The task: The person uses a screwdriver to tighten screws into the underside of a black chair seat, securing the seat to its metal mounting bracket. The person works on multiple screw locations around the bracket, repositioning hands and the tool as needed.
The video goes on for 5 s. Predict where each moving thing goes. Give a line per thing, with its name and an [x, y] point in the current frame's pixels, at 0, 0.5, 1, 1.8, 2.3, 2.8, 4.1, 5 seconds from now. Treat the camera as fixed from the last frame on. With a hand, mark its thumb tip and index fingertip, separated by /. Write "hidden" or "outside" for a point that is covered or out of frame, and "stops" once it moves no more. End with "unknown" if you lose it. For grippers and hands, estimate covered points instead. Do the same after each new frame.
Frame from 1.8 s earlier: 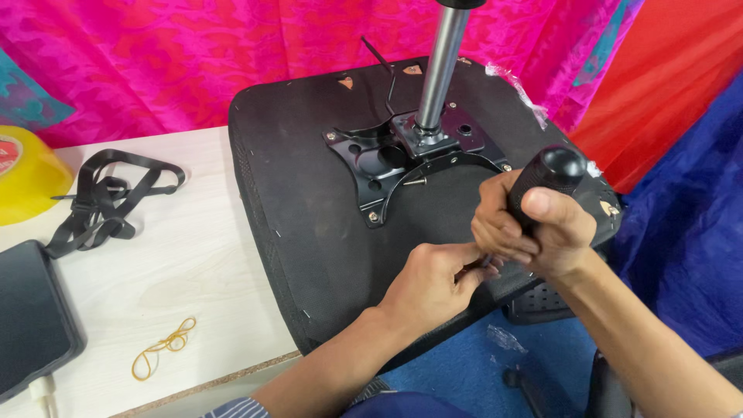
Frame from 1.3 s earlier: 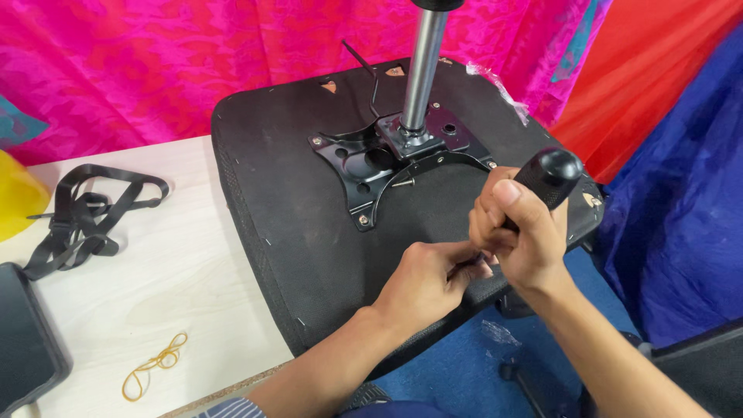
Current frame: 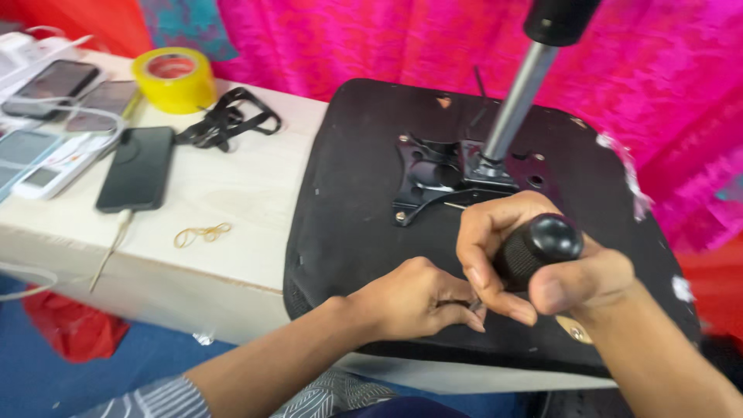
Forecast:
black-handled screwdriver: [525, 258] [529, 239] [550, 224] [574, 247] [576, 250] [565, 249] [541, 242] [578, 246]
left hand: [478, 324]/[481, 316] [479, 322]/[488, 314] [489, 329]/[494, 318] [494, 325]/[504, 315] [488, 314]/[497, 314] [480, 301]/[500, 304] [475, 313]/[492, 317] [477, 302]/[508, 307]
right hand: [553, 296]/[484, 278] [581, 208]/[517, 264] [597, 193]/[539, 243] [672, 172]/[536, 224] [673, 162]/[565, 260] [647, 192]/[543, 241] [546, 176]/[536, 265] [606, 184]/[577, 259]

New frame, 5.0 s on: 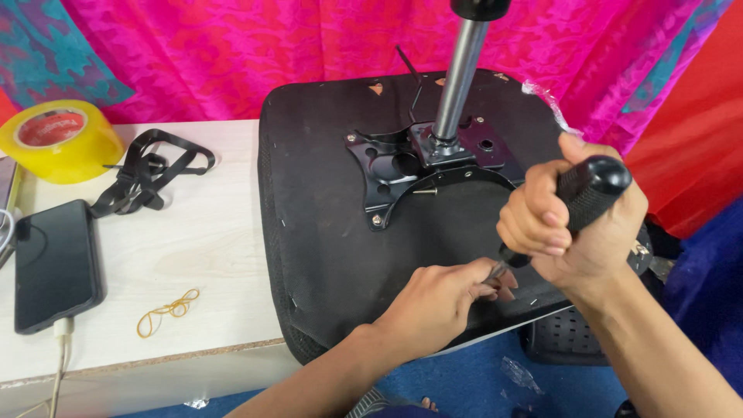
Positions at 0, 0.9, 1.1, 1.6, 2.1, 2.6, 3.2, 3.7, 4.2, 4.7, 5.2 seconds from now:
black-handled screwdriver: [569, 207] [536, 199] [552, 201] [568, 213] [596, 225] [556, 211] [572, 258] [583, 281] [595, 251] [578, 232] [551, 211]
small silver screw: hidden [474, 297] [472, 297] hidden hidden hidden hidden hidden [503, 312] [495, 302] [488, 299]
left hand: [476, 282]/[506, 277] [486, 278]/[492, 278] [483, 277]/[497, 278] [476, 282]/[500, 282] [475, 285]/[506, 277] [505, 295]/[500, 265] [521, 309]/[514, 294] [511, 297]/[503, 277] [509, 299]/[519, 285] [515, 289]/[516, 271] [499, 286]/[500, 278]
right hand: [579, 137]/[572, 221] [538, 144]/[525, 221] [537, 150]/[557, 234] [575, 149]/[561, 233] [597, 177]/[595, 247] [600, 153]/[541, 210] [540, 203]/[570, 297] [644, 165]/[559, 307] [602, 183]/[571, 288] [585, 150]/[567, 264] [595, 130]/[531, 234]

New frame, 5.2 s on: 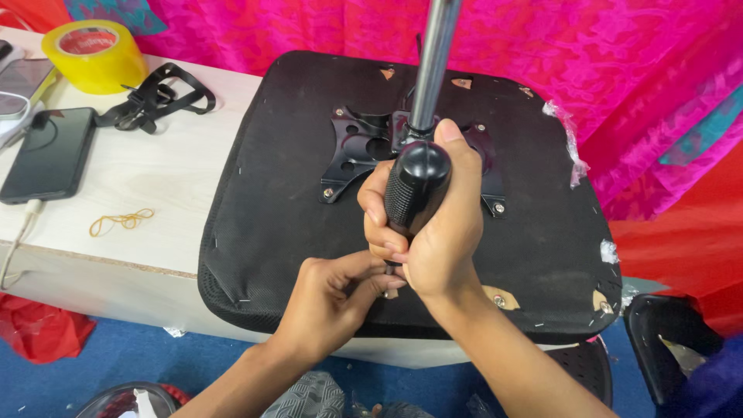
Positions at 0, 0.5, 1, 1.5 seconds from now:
black-handled screwdriver: [410, 200] [442, 208] [467, 230] [649, 207]
left hand: [396, 281]/[403, 274] [356, 311]/[401, 268] [370, 294]/[386, 272] [354, 268]/[366, 246]
right hand: [465, 125]/[389, 219] [503, 139]/[421, 207] [551, 166]/[449, 222] outside/[655, 205]

